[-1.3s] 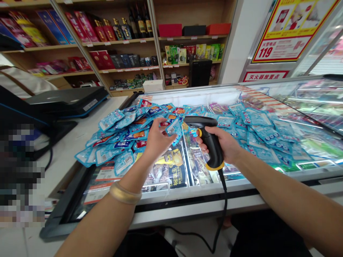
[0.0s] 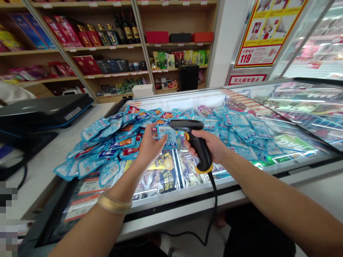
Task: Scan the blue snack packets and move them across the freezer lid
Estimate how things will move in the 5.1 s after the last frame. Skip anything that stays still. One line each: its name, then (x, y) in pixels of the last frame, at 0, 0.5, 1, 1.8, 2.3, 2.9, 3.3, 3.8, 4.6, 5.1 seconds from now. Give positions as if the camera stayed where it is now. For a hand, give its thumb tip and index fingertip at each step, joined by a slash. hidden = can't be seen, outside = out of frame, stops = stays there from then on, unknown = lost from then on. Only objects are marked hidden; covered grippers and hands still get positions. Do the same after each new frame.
black and yellow barcode scanner: (198, 143) (268, 133) (248, 134) (183, 147) (183, 147) (186, 144) (185, 145) (185, 149) (248, 127) (268, 130)
blue snack packet: (167, 136) (214, 123) hidden hidden hidden hidden hidden hidden hidden hidden
blue snack packet: hidden hidden hidden (116, 126) (138, 134) (133, 131) (145, 139) (152, 143) (193, 119) (218, 118)
left hand: (168, 134)/(160, 124) (215, 126)/(208, 115) (198, 129)/(196, 119) (122, 132)/(116, 123) (141, 134)/(146, 131) (133, 125)/(135, 125) (149, 141)/(157, 135) (155, 145)/(163, 141) (197, 118)/(194, 121) (215, 121)/(213, 123)
right hand: (190, 132)/(187, 138) (265, 122)/(255, 126) (243, 122)/(235, 127) (176, 138)/(173, 145) (176, 138)/(173, 144) (180, 134)/(175, 141) (180, 136)/(175, 142) (177, 139)/(173, 146) (246, 116)/(235, 120) (268, 119)/(259, 123)

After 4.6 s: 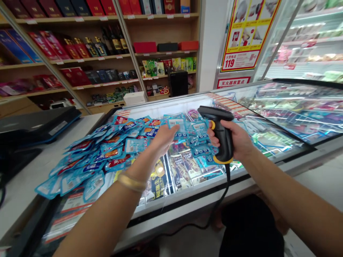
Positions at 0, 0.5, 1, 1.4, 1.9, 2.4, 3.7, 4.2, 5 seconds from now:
black and yellow barcode scanner: (222, 132) (242, 133) (188, 138) (168, 156) (171, 153) (170, 156) (210, 140) (242, 138) (170, 145)
blue snack packet: (176, 126) (202, 124) hidden hidden hidden hidden hidden hidden hidden
blue snack packet: (136, 145) (136, 145) (137, 146) (138, 147) (131, 143) (139, 148) (173, 132) (204, 129) hidden
left hand: (180, 126)/(178, 129) (199, 127)/(197, 128) (147, 135)/(143, 130) (141, 148)/(129, 145) (139, 145)/(137, 142) (141, 147)/(142, 151) (175, 132)/(167, 123) (204, 135)/(198, 123) (104, 138)/(96, 130)
right hand: (219, 122)/(212, 126) (240, 123)/(234, 127) (183, 128)/(180, 134) (161, 147)/(158, 154) (165, 144)/(161, 151) (162, 147)/(160, 152) (205, 128)/(199, 133) (240, 128)/(234, 132) (163, 134)/(161, 140)

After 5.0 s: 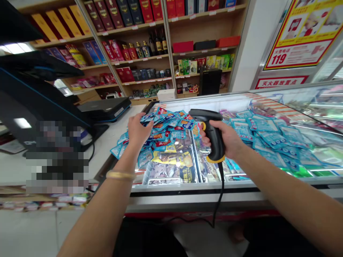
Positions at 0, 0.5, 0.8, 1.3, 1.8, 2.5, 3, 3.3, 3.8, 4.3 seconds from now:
black and yellow barcode scanner: (213, 133) (205, 145) (205, 145) (208, 141) (206, 146) (204, 148) (247, 130) (286, 125) (286, 127) (209, 133)
blue snack packet: hidden hidden (160, 124) (167, 129) (177, 136) (178, 140) (207, 124) (244, 121) hidden hidden
left hand: (152, 122)/(147, 115) (165, 130)/(161, 128) (162, 129)/(160, 129) (158, 123)/(161, 128) (176, 135)/(174, 135) (178, 141)/(174, 131) (206, 124)/(198, 116) (247, 125)/(235, 110) (255, 140)/(243, 118) (162, 122)/(160, 115)
right hand: (208, 123)/(204, 128) (200, 135)/(196, 140) (200, 135)/(197, 140) (204, 132)/(200, 137) (200, 137)/(198, 142) (198, 139)/(195, 144) (243, 119)/(235, 124) (285, 114)/(277, 118) (283, 116)/(276, 118) (204, 123)/(201, 128)

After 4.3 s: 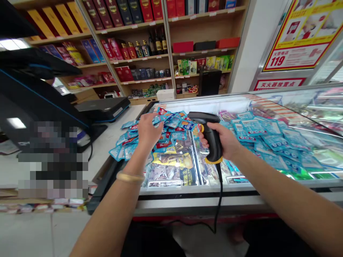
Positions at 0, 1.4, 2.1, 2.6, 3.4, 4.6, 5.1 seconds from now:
black and yellow barcode scanner: (211, 135) (206, 143) (206, 146) (204, 147) (294, 123) (201, 148) (205, 148)
blue snack packet: hidden (151, 129) (174, 141) (174, 139) (244, 116) hidden hidden
left hand: (162, 122)/(160, 116) (151, 122)/(151, 121) (174, 137)/(171, 133) (173, 135)/(169, 131) (238, 115)/(238, 111) (163, 130)/(155, 122) (160, 135)/(155, 135)
right hand: (206, 125)/(202, 130) (202, 133)/(198, 138) (200, 136)/(196, 141) (199, 137)/(195, 142) (291, 111)/(284, 116) (194, 136)/(191, 141) (199, 139)/(195, 143)

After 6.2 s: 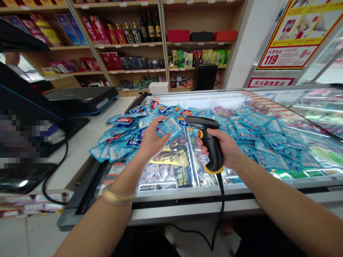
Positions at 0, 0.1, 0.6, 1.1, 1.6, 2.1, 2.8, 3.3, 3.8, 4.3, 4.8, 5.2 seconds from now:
black and yellow barcode scanner: (210, 141) (210, 142) (207, 146) (255, 131) (293, 131) (287, 124) (221, 135) (199, 155) (205, 150) (202, 152) (247, 143) (292, 148)
blue snack packet: (169, 128) (171, 128) (173, 131) (207, 119) (253, 120) hidden hidden hidden hidden hidden hidden hidden
blue snack packet: hidden hidden hidden hidden hidden hidden (161, 124) (151, 135) (163, 132) (166, 136) (203, 130) (252, 142)
left hand: (170, 133)/(169, 120) (170, 134)/(169, 120) (171, 136)/(170, 124) (205, 125)/(204, 110) (256, 133)/(254, 116) (261, 130)/(252, 109) (166, 126)/(166, 119) (153, 139)/(152, 129) (160, 134)/(160, 138) (166, 139)/(164, 142) (202, 137)/(200, 128) (250, 144)/(253, 135)
right hand: (206, 131)/(199, 136) (204, 132)/(198, 138) (201, 134)/(197, 141) (252, 118)/(243, 124) (293, 118)/(286, 121) (287, 112)/(282, 114) (216, 122)/(211, 128) (191, 143)/(189, 149) (198, 138)/(193, 144) (196, 140)/(193, 147) (243, 130)/(233, 135) (292, 134)/(281, 138)

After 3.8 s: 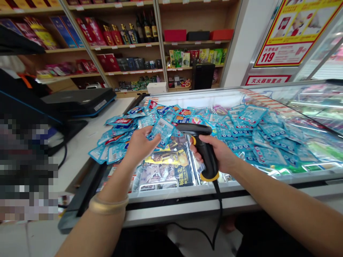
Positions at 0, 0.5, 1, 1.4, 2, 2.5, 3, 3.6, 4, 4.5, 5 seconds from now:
black and yellow barcode scanner: (204, 148) (201, 150) (245, 140) (290, 143) (271, 134) (202, 147) (207, 145) (208, 147) (207, 148) (210, 147) (300, 135)
blue snack packet: (162, 131) (165, 136) (202, 128) (251, 139) hidden hidden hidden hidden hidden hidden hidden
blue snack packet: (173, 130) (173, 130) (173, 130) (173, 130) (173, 132) (172, 133) (160, 126) (169, 132) (174, 135) (174, 130) (246, 125)
left hand: (159, 134)/(159, 138) (165, 138)/(163, 142) (201, 135)/(199, 126) (248, 141)/(251, 132) (204, 128)/(205, 123) (169, 139)/(166, 133) (162, 120)/(160, 124) (177, 134)/(172, 131) (177, 142)/(176, 140) (179, 137)/(175, 127) (249, 136)/(242, 111)
right hand: (197, 137)/(192, 143) (195, 139)/(192, 146) (241, 127)/(232, 132) (289, 129)/(279, 134) (267, 121)/(257, 125) (194, 136)/(191, 141) (200, 135)/(195, 140) (200, 137)/(196, 143) (200, 139)/(195, 144) (204, 136)/(199, 142) (298, 124)/(284, 128)

